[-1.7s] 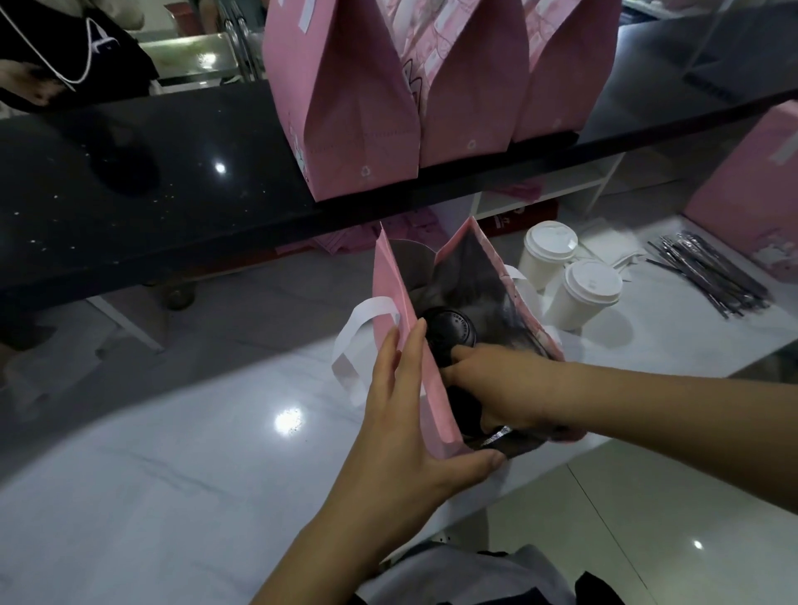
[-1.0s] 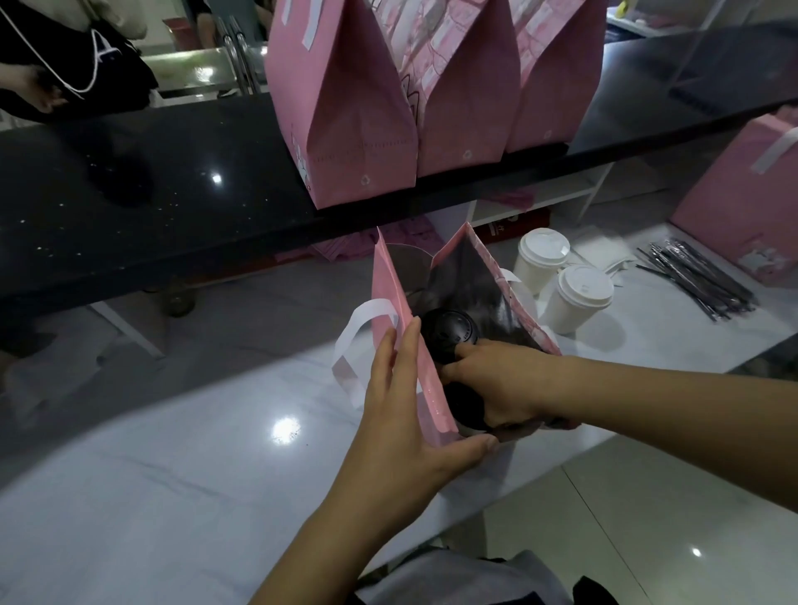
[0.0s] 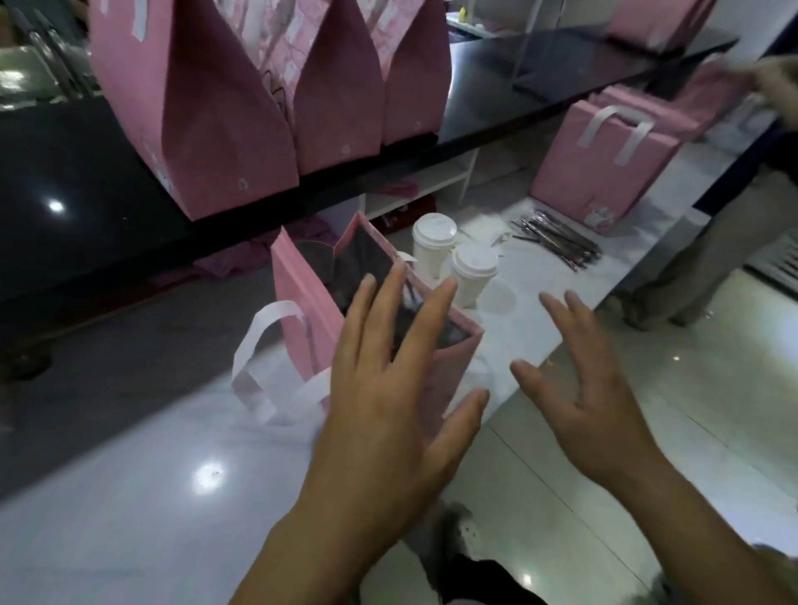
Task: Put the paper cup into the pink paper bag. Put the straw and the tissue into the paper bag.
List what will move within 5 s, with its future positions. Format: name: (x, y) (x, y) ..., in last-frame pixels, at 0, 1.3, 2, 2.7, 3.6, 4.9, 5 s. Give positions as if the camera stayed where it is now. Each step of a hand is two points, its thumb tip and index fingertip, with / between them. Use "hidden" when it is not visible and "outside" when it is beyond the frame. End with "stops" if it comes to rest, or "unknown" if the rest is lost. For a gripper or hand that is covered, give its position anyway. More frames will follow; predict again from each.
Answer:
white tissue: hidden (538, 210) (495, 216) (607, 173) (609, 182) (623, 190) (618, 183)
white tissue: hidden hidden hidden (543, 184) (543, 184) (491, 224) (499, 213)
left hand: (497, 392)/(463, 274) (566, 264)/(540, 240) (492, 240)/(480, 234) (580, 182)/(579, 187) (582, 201)/(578, 187) (489, 230)/(473, 231) (493, 225)/(491, 221)
right hand: (515, 359)/(542, 291) (659, 291)/(651, 264) (610, 225)/(590, 214) (602, 195)/(573, 177) (597, 186)/(588, 190) (605, 204)/(609, 197) (606, 200)/(611, 193)

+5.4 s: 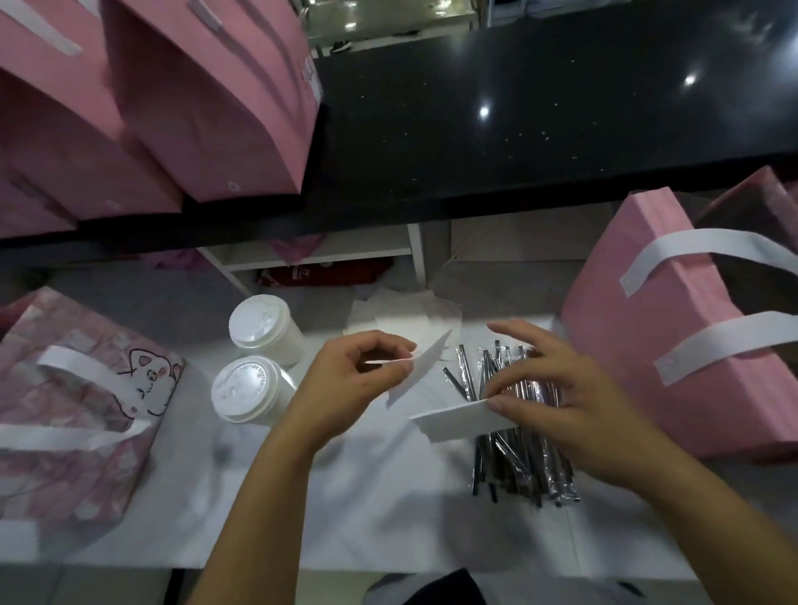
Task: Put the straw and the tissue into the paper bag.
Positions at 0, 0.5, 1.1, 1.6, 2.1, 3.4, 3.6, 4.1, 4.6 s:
white tissue: (461, 420) (461, 433) (486, 416) (382, 443) (390, 444) (464, 412) (464, 420) (472, 423) (469, 407)
white tissue: (416, 364) (445, 440) (480, 425) (382, 447) (386, 449) (457, 420) (457, 428) (466, 432) (461, 416)
left hand: (409, 363)/(410, 361) (440, 416)/(442, 411) (469, 421)/(460, 390) (365, 429)/(380, 426) (373, 433)/(385, 429) (452, 390)/(462, 379) (452, 392)/(456, 394) (467, 397)/(467, 386) (464, 383)/(462, 369)
right hand: (486, 405)/(483, 401) (470, 398)/(467, 389) (494, 383)/(495, 372) (481, 419)/(504, 421) (493, 414)/(503, 425) (484, 418)/(482, 408) (481, 417)/(480, 407) (483, 430)/(493, 424) (502, 426)/(496, 371)

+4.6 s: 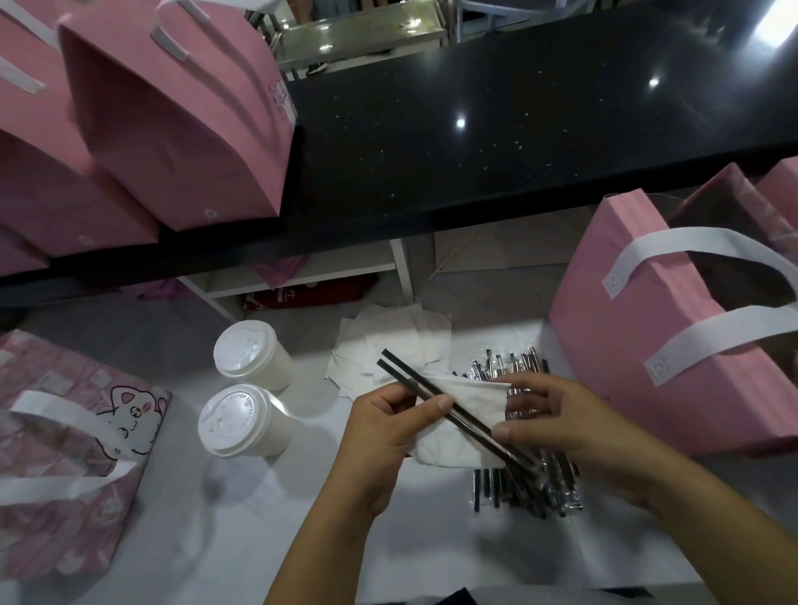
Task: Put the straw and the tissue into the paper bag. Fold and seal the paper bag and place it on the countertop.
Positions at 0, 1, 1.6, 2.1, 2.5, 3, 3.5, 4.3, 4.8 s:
pink paper bag with cat print and white handles: (69, 452) (69, 452) (69, 452) (69, 452) (69, 452) outside outside outside outside
white tissue: (461, 424) (480, 383) (451, 417) outside outside outside outside hidden hidden
white tissue: (454, 434) (480, 387) (456, 424) outside outside outside outside hidden hidden
pair of wrapped black straws: (459, 418) (471, 403) (426, 408) outside outside outside outside hidden hidden
left hand: (454, 400)/(452, 385) (477, 396)/(477, 380) (445, 422)/(447, 401) outside outside outside outside outside outside
right hand: (496, 442)/(487, 384) (491, 421)/(481, 394) (450, 425)/(446, 421) outside outside outside outside outside/(4, 366) outside

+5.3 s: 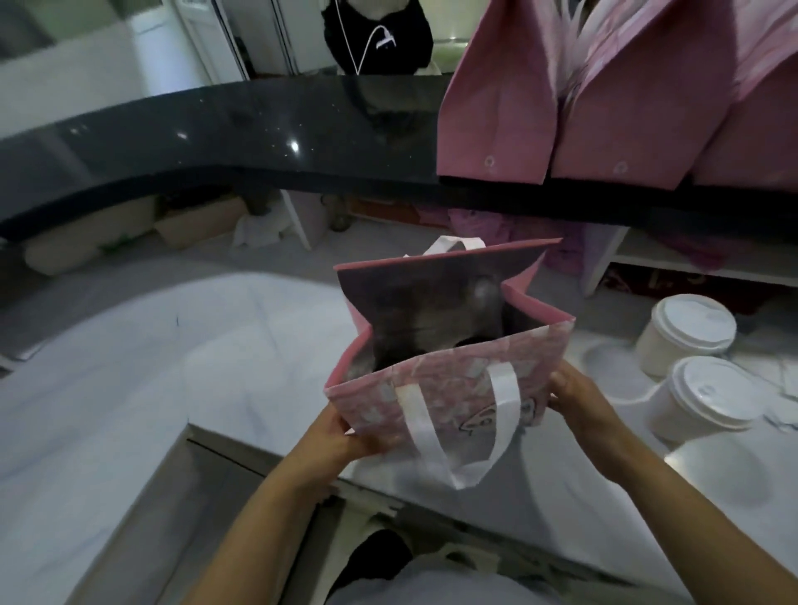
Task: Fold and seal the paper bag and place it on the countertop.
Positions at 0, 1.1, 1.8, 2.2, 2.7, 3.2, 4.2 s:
pink paper bag with cat print and white handles: (446, 362) (451, 358) (481, 339) (488, 337) (491, 368) (495, 383) (489, 408)
left hand: (399, 442)/(386, 388) (360, 305)/(373, 299) (395, 254)/(395, 237) (404, 287)/(411, 272) (390, 307)/(409, 307) (393, 342)/(403, 290) (424, 377)/(438, 370)
right hand: (533, 368)/(511, 355) (538, 304)/(524, 294) (565, 266)/(581, 233) (577, 294)/(565, 264) (588, 308)/(577, 302) (602, 354)/(586, 305) (559, 384)/(574, 381)

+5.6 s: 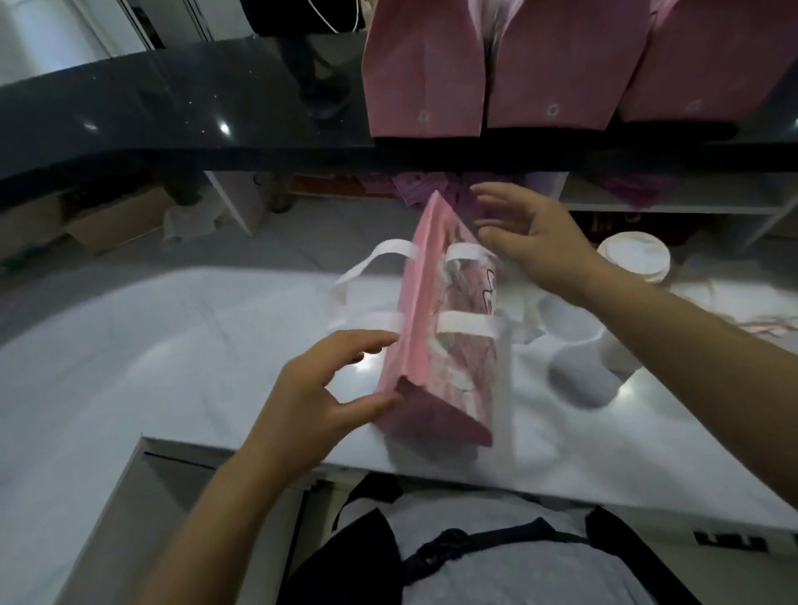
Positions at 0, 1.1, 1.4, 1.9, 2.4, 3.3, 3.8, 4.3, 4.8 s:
pink paper bag with cat print and white handles: (439, 327) (454, 330) (455, 339) (445, 342) (434, 330) (445, 328) (387, 336) (255, 190) (276, 93)
left hand: (402, 395)/(395, 339) (419, 424)/(426, 415) (343, 330)/(347, 318) (354, 325)/(358, 325) (362, 296)/(365, 286) (385, 334)/(392, 331) (334, 358)/(367, 361) (177, 251)/(207, 222) (155, 78)/(212, 92)
right hand: (481, 233)/(472, 192) (562, 341)/(576, 367) (523, 431)/(525, 413) (519, 428)/(518, 411) (461, 448)/(457, 428) (506, 322)/(487, 322) (437, 320)/(420, 330) (315, 196)/(310, 162) (230, 149)/(289, 43)

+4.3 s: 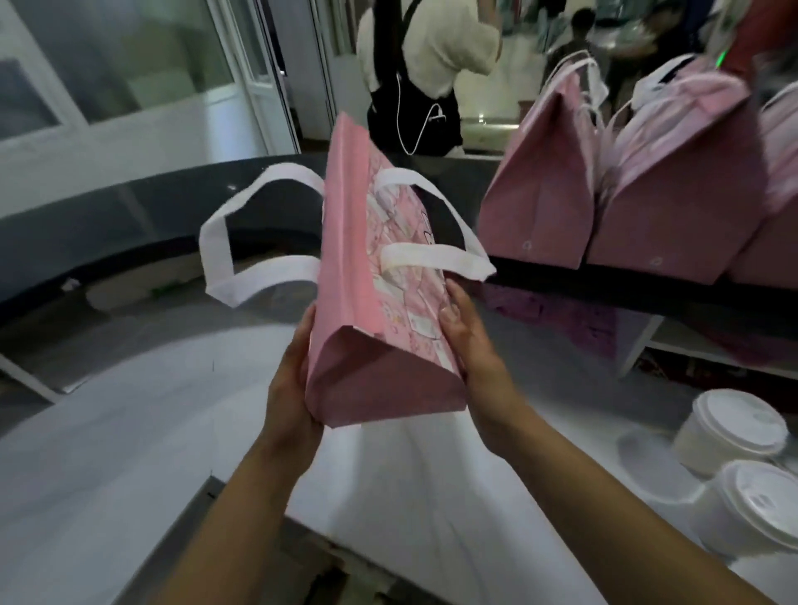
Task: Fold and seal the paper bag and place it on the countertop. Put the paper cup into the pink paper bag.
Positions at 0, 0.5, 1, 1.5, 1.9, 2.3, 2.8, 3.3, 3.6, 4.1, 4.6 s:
pink paper bag with cat print and white handles: (380, 287) (399, 202) (405, 181) (411, 168) (430, 163) (435, 169) stops
left hand: (315, 330)/(343, 310) (328, 193)/(361, 203) (372, 232)/(370, 186) (383, 215)/(383, 170) (398, 205)/(402, 164) (382, 230)/(366, 176) (166, 435)/(123, 384) unknown
right hand: (439, 311)/(435, 278) (377, 260)/(437, 185) (404, 216)/(450, 173) (386, 217)/(448, 174) (409, 215)/(472, 170) (408, 261)/(444, 210) (250, 394)/(262, 348) outside unknown

